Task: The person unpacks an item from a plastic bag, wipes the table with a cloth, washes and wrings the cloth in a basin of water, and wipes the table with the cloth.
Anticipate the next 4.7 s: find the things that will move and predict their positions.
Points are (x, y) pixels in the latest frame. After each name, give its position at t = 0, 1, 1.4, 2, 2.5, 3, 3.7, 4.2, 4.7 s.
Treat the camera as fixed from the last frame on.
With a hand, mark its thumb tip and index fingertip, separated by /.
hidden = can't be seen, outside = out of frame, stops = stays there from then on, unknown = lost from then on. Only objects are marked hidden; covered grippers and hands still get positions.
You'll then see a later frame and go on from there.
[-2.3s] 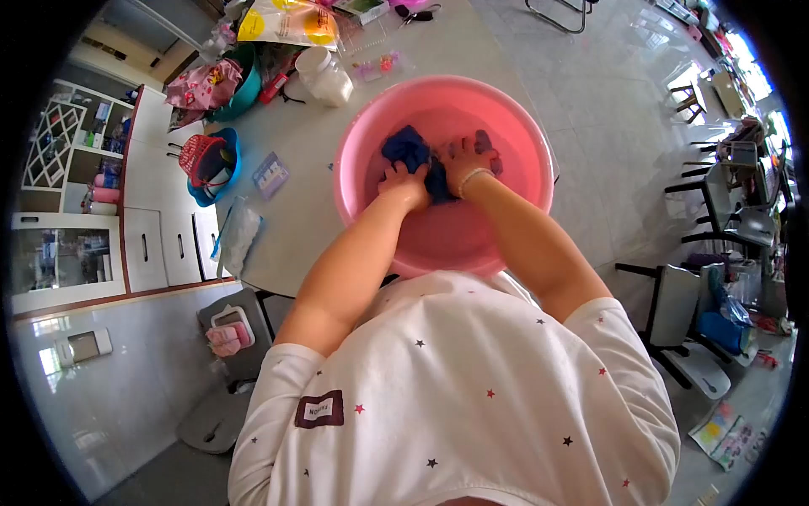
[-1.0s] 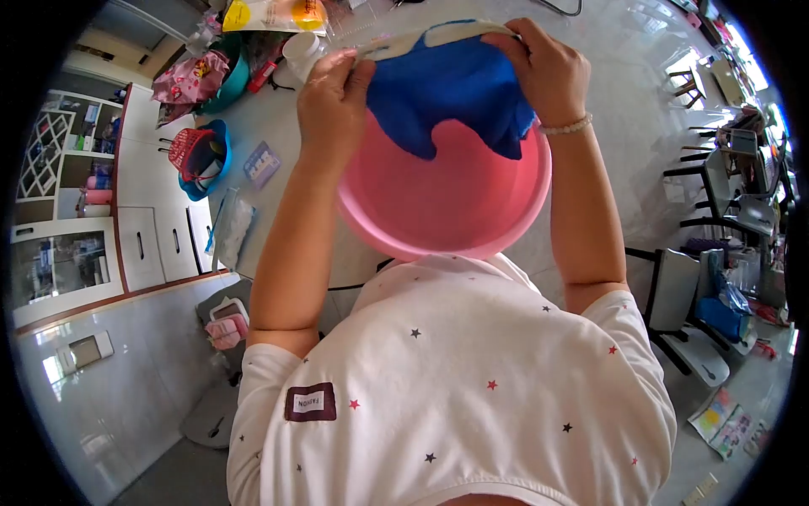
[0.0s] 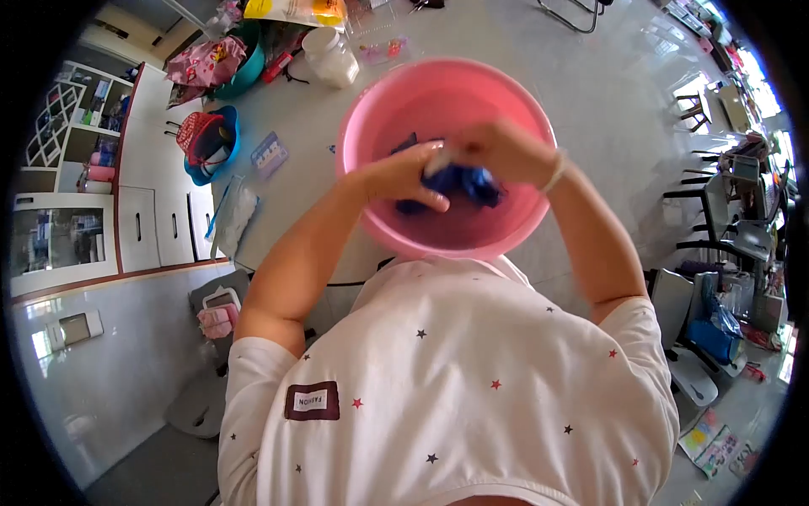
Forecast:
pink plastic basin: (446, 158) (446, 158) (446, 158) (446, 158) (446, 160) (356, 200) (308, 229) (293, 231) (293, 231)
blue cleaning cloth: (453, 180) (448, 158) (453, 170) (481, 151) (556, 164) (474, 228) (432, 195) (468, 188) (503, 167)
left hand: (445, 211)/(468, 163) (436, 123)/(453, 136) (486, 154)/(480, 165) (443, 110)/(432, 116) (374, 204)/(354, 206) (259, 241)/(254, 230) (224, 261)/(221, 252) (347, 229)/(338, 206) (452, 171)/(415, 191)
right hand: (455, 155)/(447, 150) (454, 143)/(453, 133) (440, 224)/(436, 219) (498, 129)/(494, 124) (540, 118)/(524, 110) (458, 164)/(451, 154) (456, 172)/(454, 162) (484, 199)/(485, 191) (565, 145)/(561, 128)

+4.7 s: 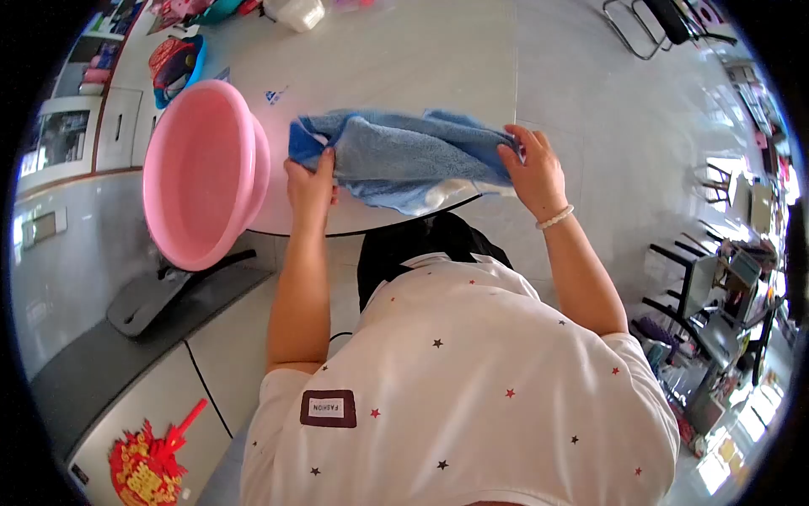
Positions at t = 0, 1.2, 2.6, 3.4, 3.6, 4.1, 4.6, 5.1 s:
blue cleaning cloth: (404, 157) (435, 38) (344, 135) (432, 96) (422, 116) (412, 104) (419, 93) (401, 97)
left hand: (339, 149)/(309, 160) (454, 43)/(429, 20) (334, 173)/(326, 148) (440, 139)/(439, 110) (408, 192)/(411, 171) (295, 184)/(272, 181) (295, 182)/(274, 181) (310, 173)/(290, 166)
right hand: (502, 153)/(508, 131) (471, 49)/(463, 19) (379, 166)/(341, 143) (501, 117)/(490, 104) (452, 100)/(443, 89) (360, 132)/(336, 125) (424, 121)/(404, 108) (354, 114)/(334, 103)

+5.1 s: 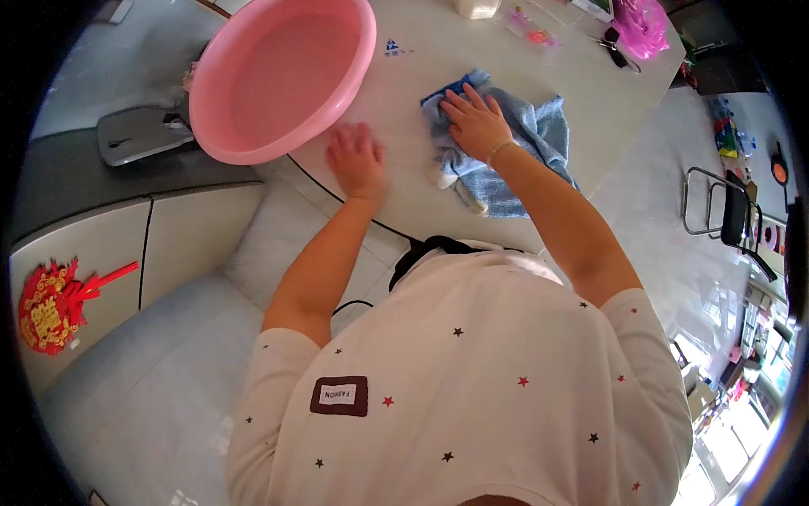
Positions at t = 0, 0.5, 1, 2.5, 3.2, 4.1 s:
blue cleaning cloth: (501, 145) (517, 163) (496, 147) (478, 96) (476, 95) (485, 98)
left hand: (377, 145)/(365, 126) (409, 145)/(407, 127) (298, 156)/(295, 156) (416, 56)/(417, 45) (416, 66)/(407, 57) (438, 81)/(428, 63)
right hand: (453, 127)/(444, 104) (496, 167)/(494, 145) (412, 154)/(402, 127) (423, 65)/(424, 62) (413, 70)/(409, 65) (438, 86)/(432, 79)

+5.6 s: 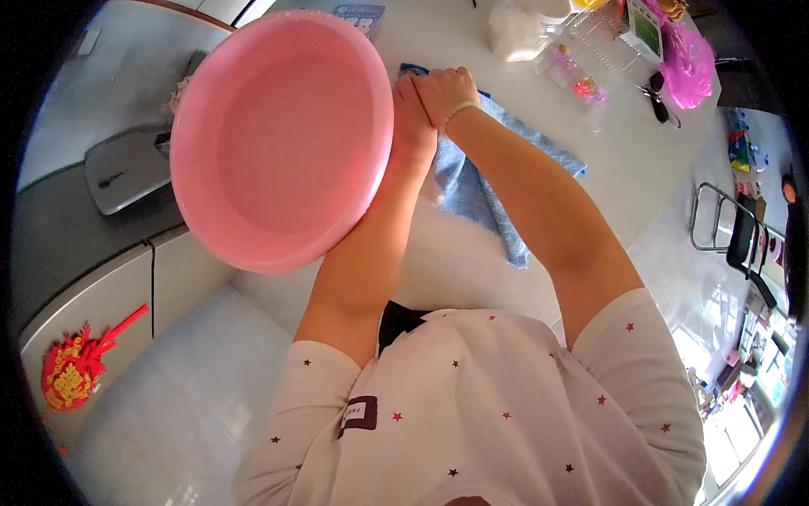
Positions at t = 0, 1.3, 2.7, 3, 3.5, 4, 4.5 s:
blue cleaning cloth: (487, 164) (489, 162) (501, 158) (485, 143) (554, 236) (448, 234) (593, 206)
left hand: (433, 105)/(416, 82) (433, 102)/(411, 78) (441, 234)/(440, 212) (426, 256)/(426, 239) (422, 274)/(423, 259) (419, 277)/(422, 262) (436, 309)/(437, 297)
right hand: (428, 101)/(425, 93) (420, 98)/(420, 85) (450, 137)/(441, 92) (423, 141)/(404, 108) (540, 242)/(545, 204) (423, 277)/(410, 251) (569, 200)/(584, 168)

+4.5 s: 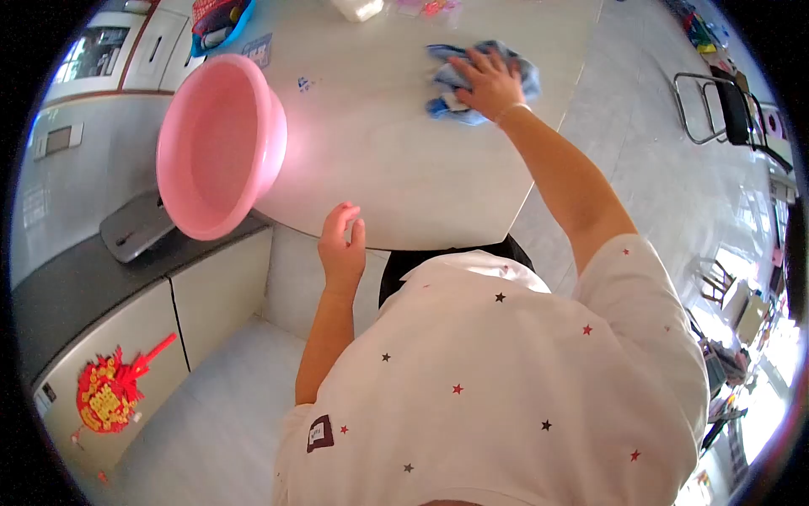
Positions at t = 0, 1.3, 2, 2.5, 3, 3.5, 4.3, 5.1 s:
pink plastic basin: (221, 147) (221, 147) (212, 154) (232, 139) (326, 121) (471, 128) stops
blue cleaning cloth: (480, 82) (424, 184) (185, 188) (218, 152) (218, 152) (218, 152) (449, 131) (480, 105)
left hand: (357, 222)/(355, 210) (306, 202)/(309, 194) (165, 220)/(162, 211) (180, 206)/(175, 192) (230, 186)/(226, 167) (350, 140)/(322, 116) (433, 74)/(452, 76) (427, 115)/(417, 90)
right hand: (458, 90)/(454, 58) (419, 225)/(399, 194) (186, 224)/(156, 176) (281, 120)/(283, 106) (424, 122)/(426, 105) (590, 140)/(610, 120) (459, 107)/(453, 89) (557, 131)/(554, 126)

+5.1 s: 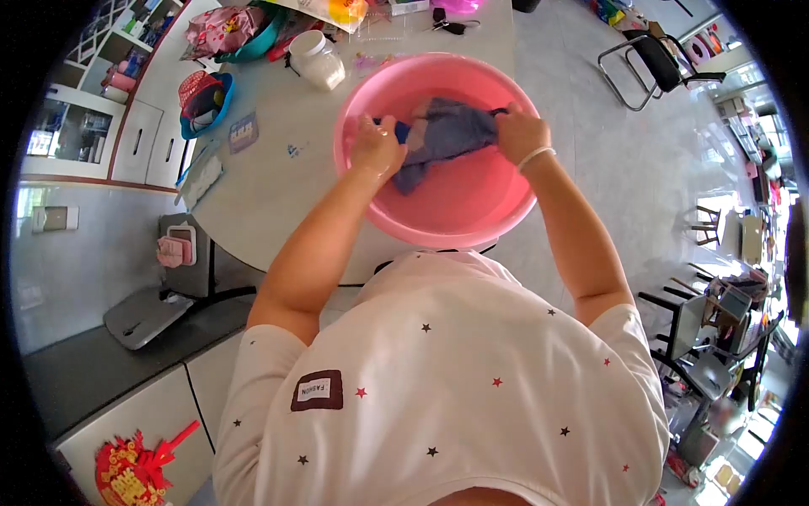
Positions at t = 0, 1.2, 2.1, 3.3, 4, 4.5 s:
blue cleaning cloth: (442, 137) (452, 109) (427, 146) (463, 148) (448, 187) (389, 121)
left hand: (406, 147)/(393, 130) (417, 116)/(409, 93) (431, 215)/(443, 193) (431, 120)/(450, 126) (461, 147)/(465, 154) (362, 143)/(338, 114)
right hand: (506, 128)/(503, 126) (499, 56)/(513, 43) (460, 194)/(456, 193) (457, 126)/(465, 131) (441, 176)/(451, 173) (404, 134)/(401, 97)

